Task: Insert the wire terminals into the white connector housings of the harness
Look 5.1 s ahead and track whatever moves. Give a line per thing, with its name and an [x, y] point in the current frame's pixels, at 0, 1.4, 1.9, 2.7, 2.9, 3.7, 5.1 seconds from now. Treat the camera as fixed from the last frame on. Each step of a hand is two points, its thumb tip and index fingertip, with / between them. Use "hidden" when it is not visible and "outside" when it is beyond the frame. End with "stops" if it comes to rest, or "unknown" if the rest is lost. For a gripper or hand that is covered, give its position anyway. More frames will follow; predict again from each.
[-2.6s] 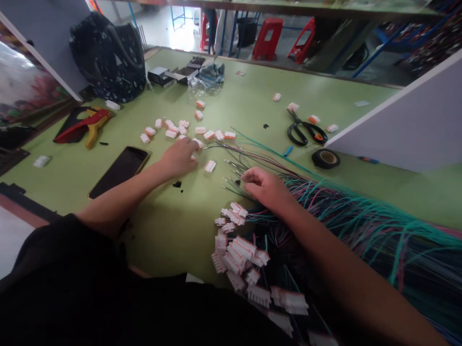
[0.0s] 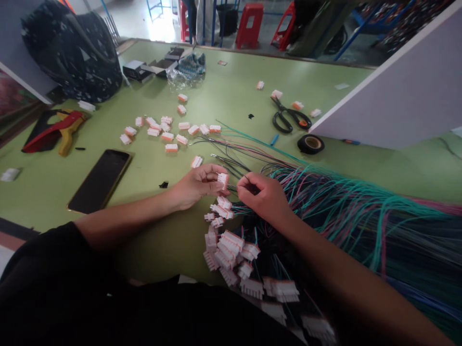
white connector housing: [223, 180] [222, 182] [222, 182] [224, 188] [224, 190] [222, 190] [221, 185]
thin wire with terminal: hidden [237, 181] [233, 186] [232, 190] [231, 192] hidden hidden
teal wire with terminal: hidden hidden hidden hidden hidden [239, 177] [231, 187]
left hand: [225, 185]/[224, 175] [226, 189]/[221, 178] [226, 189]/[221, 179] [227, 194]/[225, 186] [226, 195]/[225, 187] [226, 195]/[222, 187] [225, 191]/[221, 181]
right hand: [241, 188]/[244, 194] [241, 179]/[238, 176] [240, 185]/[237, 188] [231, 190]/[233, 196] [233, 188]/[231, 193] [244, 178]/[244, 180] [239, 186]/[238, 190]

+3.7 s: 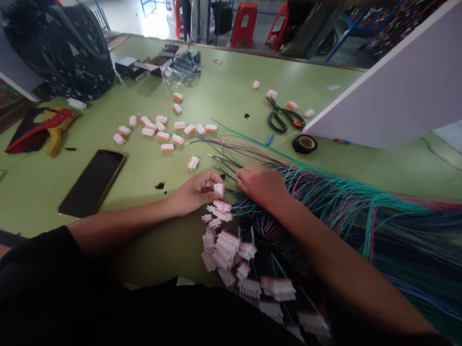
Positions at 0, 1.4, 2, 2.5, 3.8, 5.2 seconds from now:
white connector housing: [219, 190] [218, 185] [218, 185] [218, 183] [246, 164] [255, 191]
small blue pin tool: [269, 139] [269, 139] [269, 139] [269, 139] hidden [275, 182]
teal wire with terminal: [235, 177] [228, 187] [228, 187] hidden hidden hidden
left hand: [223, 195]/[219, 187] [222, 191]/[218, 181] [223, 190]/[219, 181] [222, 188]/[219, 177] [249, 164]/[248, 164] [256, 198]/[259, 196]
right hand: [240, 178]/[241, 179] [235, 186]/[235, 190] [236, 187]/[236, 192] [236, 179]/[232, 175] unknown

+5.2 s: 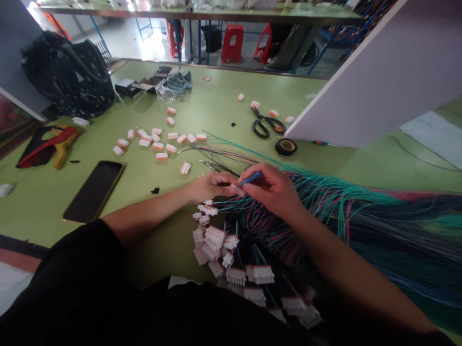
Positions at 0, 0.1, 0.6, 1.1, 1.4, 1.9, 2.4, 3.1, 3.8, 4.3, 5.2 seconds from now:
white connector housing: [238, 189] [238, 190] [239, 198] [233, 200] [234, 194] [232, 195] [233, 193] [235, 191] [234, 191] [233, 194] [233, 189]
small blue pin tool: [250, 179] [250, 179] [247, 186] [245, 193] [247, 186] [244, 189] [245, 188] [249, 187] [244, 186] [241, 191] [321, 137]
left hand: [239, 195]/[242, 193] [238, 195]/[241, 194] [237, 201]/[238, 202] [234, 200]/[234, 202] [235, 196]/[235, 198] [234, 198]/[234, 197] [235, 196]/[235, 195] [234, 193]/[238, 194] [236, 194]/[237, 194] [235, 198]/[235, 198] [237, 188]/[232, 190]
right hand: [244, 184]/[243, 181] [243, 185]/[243, 181] [243, 192]/[240, 189] [240, 194]/[234, 194] [243, 188]/[239, 187] [240, 191]/[235, 191] [240, 188]/[235, 190] [248, 185]/[244, 187] [243, 187]/[236, 188] [239, 191]/[232, 194] [299, 140]/[299, 148]

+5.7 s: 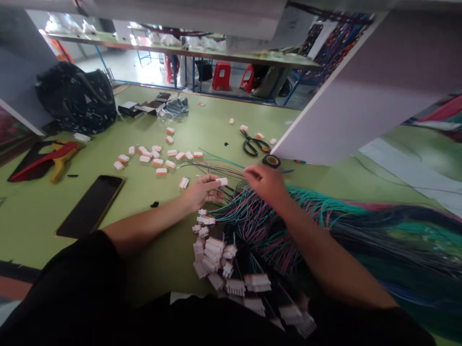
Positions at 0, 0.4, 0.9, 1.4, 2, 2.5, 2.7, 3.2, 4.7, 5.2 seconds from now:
white connector housing: [222, 182] [218, 183] [211, 181] [214, 187] [218, 183] [218, 184] [218, 184] [218, 183] [215, 185] [212, 187]
left hand: [221, 183]/[217, 181] [219, 185]/[219, 181] [217, 184]/[220, 182] [220, 188]/[226, 191] [222, 188]/[226, 194] [220, 191]/[225, 196] [219, 193]/[225, 195] [220, 188]/[225, 190] [219, 187]/[225, 186] [221, 193]/[222, 192]
right hand: [247, 175]/[244, 175] [217, 197]/[223, 199] [223, 198]/[226, 201] [225, 193]/[226, 200] [225, 194]/[226, 202] [225, 196]/[225, 206] [223, 196]/[224, 204] [228, 194]/[228, 199] stops

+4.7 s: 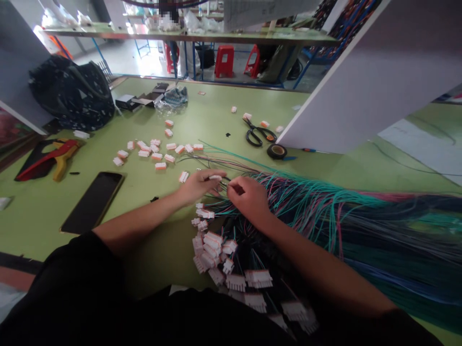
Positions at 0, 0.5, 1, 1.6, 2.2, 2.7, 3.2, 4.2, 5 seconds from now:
white connector housing: [215, 178] [212, 181] [211, 184] [211, 185] [213, 177] [217, 181] [218, 179] [217, 181] [208, 192]
left hand: [219, 181]/[226, 179] [221, 187]/[223, 186] [223, 194]/[219, 191] [222, 195]/[219, 194] [218, 178]/[218, 175] [220, 181]/[220, 175] [222, 182]/[220, 176] [225, 184]/[219, 178] [209, 201]/[215, 193]

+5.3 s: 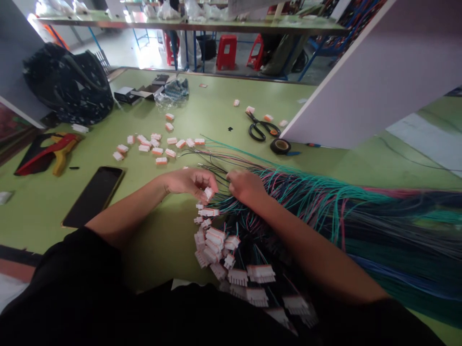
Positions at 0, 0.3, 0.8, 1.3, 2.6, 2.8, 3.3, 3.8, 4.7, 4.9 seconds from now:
white connector housing: [209, 193] [206, 197] [211, 186] [214, 178] [218, 182] [217, 181] [205, 192] [204, 194] [211, 177] [211, 177]
dark wire with terminal: [227, 175] [227, 175] [227, 166] [224, 178] [225, 184] [224, 183] hidden hidden hidden hidden
dark wire with terminal: hidden hidden hidden hidden hidden hidden hidden [219, 163] [221, 178] [220, 180]
left hand: [207, 204]/[215, 194] [205, 206]/[212, 199] [211, 194]/[217, 185] [215, 183]/[216, 174] [222, 192]/[219, 181] [222, 190]/[218, 179] [204, 201]/[207, 192] [202, 205]/[207, 195] [213, 184]/[213, 176] [213, 185]/[213, 176]
right hand: [234, 183]/[228, 181] [231, 182]/[227, 181] [229, 168]/[226, 164] [229, 179]/[228, 183] [225, 185]/[226, 192] [224, 185]/[225, 191] [237, 172]/[234, 176] [224, 170]/[223, 172] [229, 178]/[227, 182] [227, 181]/[226, 186]

